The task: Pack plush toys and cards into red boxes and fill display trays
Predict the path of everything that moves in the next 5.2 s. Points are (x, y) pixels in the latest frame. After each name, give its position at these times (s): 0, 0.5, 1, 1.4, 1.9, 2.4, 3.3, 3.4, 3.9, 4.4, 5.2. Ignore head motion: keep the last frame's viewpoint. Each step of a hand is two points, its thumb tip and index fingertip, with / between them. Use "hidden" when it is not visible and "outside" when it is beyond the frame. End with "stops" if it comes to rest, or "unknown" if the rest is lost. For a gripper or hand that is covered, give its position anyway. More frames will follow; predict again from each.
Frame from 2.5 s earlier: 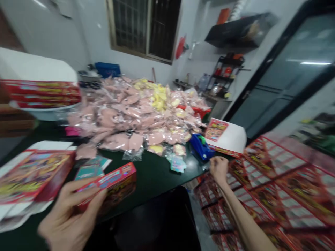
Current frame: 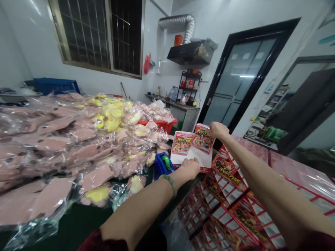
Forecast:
red printed toy box: (203, 139) (196, 152) hidden hidden hidden (184, 172) stops
left hand: (199, 176)/(198, 169) (202, 180)/(201, 173) outside unknown
right hand: (208, 131)/(210, 130) (199, 147)/(198, 141) (39, 205)/(33, 203) unknown

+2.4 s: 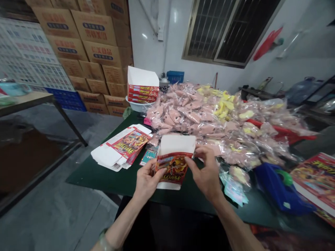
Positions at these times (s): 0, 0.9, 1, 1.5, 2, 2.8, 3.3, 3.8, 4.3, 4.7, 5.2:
red printed toy box: (172, 166) (182, 165) (185, 166) (192, 172) (194, 174) (186, 171) (187, 171) (186, 171) (183, 174) (184, 180) (183, 172)
left hand: (166, 169)/(163, 162) (165, 159)/(164, 149) (167, 160)/(171, 158) (174, 168)/(179, 161) (174, 174)/(181, 166) (173, 170)/(165, 153) (174, 170)/(167, 154) (174, 169)/(168, 156) (173, 172)/(167, 155) (175, 174)/(178, 164) (172, 166)/(183, 157)
right hand: (190, 158)/(196, 153) (197, 164)/(192, 155) (199, 162)/(193, 158) (200, 169)/(196, 164) (200, 172)/(195, 164) (314, 196)/(312, 198) (309, 196)/(304, 195) unknown

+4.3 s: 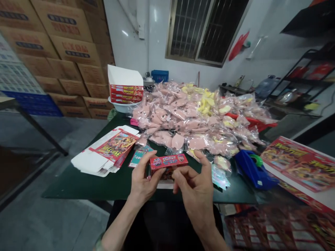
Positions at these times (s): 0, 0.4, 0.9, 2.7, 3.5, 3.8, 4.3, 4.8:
red printed toy box: (168, 167) (167, 170) (169, 165) (171, 166) (177, 177) (174, 178) (178, 181) (172, 183)
bagged pink plush toy: hidden hidden hidden (209, 114) (177, 161) (173, 158) hidden hidden
left hand: (161, 168)/(154, 153) (163, 170)/(164, 159) (159, 162)/(169, 152) (171, 175)/(168, 166) (185, 184)/(179, 176) (181, 183)/(178, 174) (184, 184)/(180, 176) (179, 197)/(177, 183)
right hand: (178, 169)/(192, 153) (173, 165)/(185, 160) (171, 170)/(181, 164) (202, 113)/(208, 115) (187, 164)/(182, 164) (184, 155)/(186, 160) (179, 157)/(168, 149) (173, 197)/(177, 178)

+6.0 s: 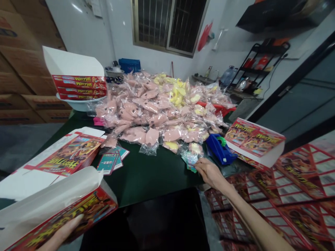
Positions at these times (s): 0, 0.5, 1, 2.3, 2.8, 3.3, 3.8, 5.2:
red printed toy box: hidden hidden hidden (121, 192) (133, 189) (133, 196) (138, 172) (61, 211)
shiny picture card: (192, 160) (164, 157) hidden (153, 148) (136, 165) (138, 165) (143, 158) (69, 171)
teal card with red border: (107, 163) (107, 163) (107, 164) (138, 155) (123, 170) hidden hidden hidden
stack of shiny cards: (190, 160) (190, 160) (190, 160) (190, 160) (190, 160) (190, 160) (190, 160) (138, 157)
bagged yellow and pink plush toy: (196, 149) (196, 149) (196, 149) (196, 149) (196, 149) (196, 149) (196, 149) (163, 161)
right hand: (194, 166)/(195, 171) (171, 158)/(164, 154) (100, 179)/(108, 168) (155, 147)/(160, 123) (152, 161)/(145, 150) (141, 178)/(140, 152) (171, 168)/(171, 154) (131, 162)/(142, 153)

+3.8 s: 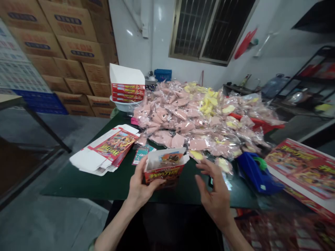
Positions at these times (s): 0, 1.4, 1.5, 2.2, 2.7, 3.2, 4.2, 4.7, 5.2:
red printed toy box: (165, 172) (109, 185) (111, 185) (146, 175) (162, 170) (160, 171) (164, 177) (163, 180) (161, 181)
shiny picture card: (171, 159) (117, 156) (118, 157) (154, 152) (165, 158) (163, 160) hidden hidden hidden
stack of shiny cards: (225, 182) (163, 158) (164, 153) hidden hidden hidden (163, 154) stops
bagged yellow and pink plush toy: (224, 166) (187, 167) (187, 164) (216, 158) (212, 170) stops
left hand: (161, 178)/(146, 157) (112, 184)/(99, 176) (113, 186)/(100, 177) (148, 175)/(128, 156) (154, 172)/(143, 158) (151, 175)/(143, 165) (146, 175)/(148, 171) (151, 168)/(156, 167) (148, 173)/(151, 173)
right hand: (197, 176)/(200, 162) (156, 161)/(167, 154) (157, 157)/(168, 152) (207, 155)/(204, 153) (176, 165)/(180, 153) (177, 171)/(176, 161) (181, 181)/(178, 169) (180, 176)/(176, 170) (181, 183)/(175, 173)

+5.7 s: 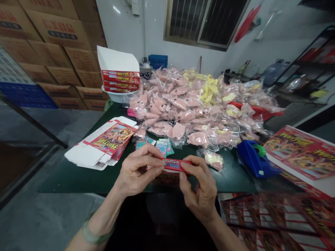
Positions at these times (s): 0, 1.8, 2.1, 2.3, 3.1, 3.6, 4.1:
right hand: (184, 173)/(182, 166) (280, 166)/(276, 164) (271, 165)/(268, 164) unknown

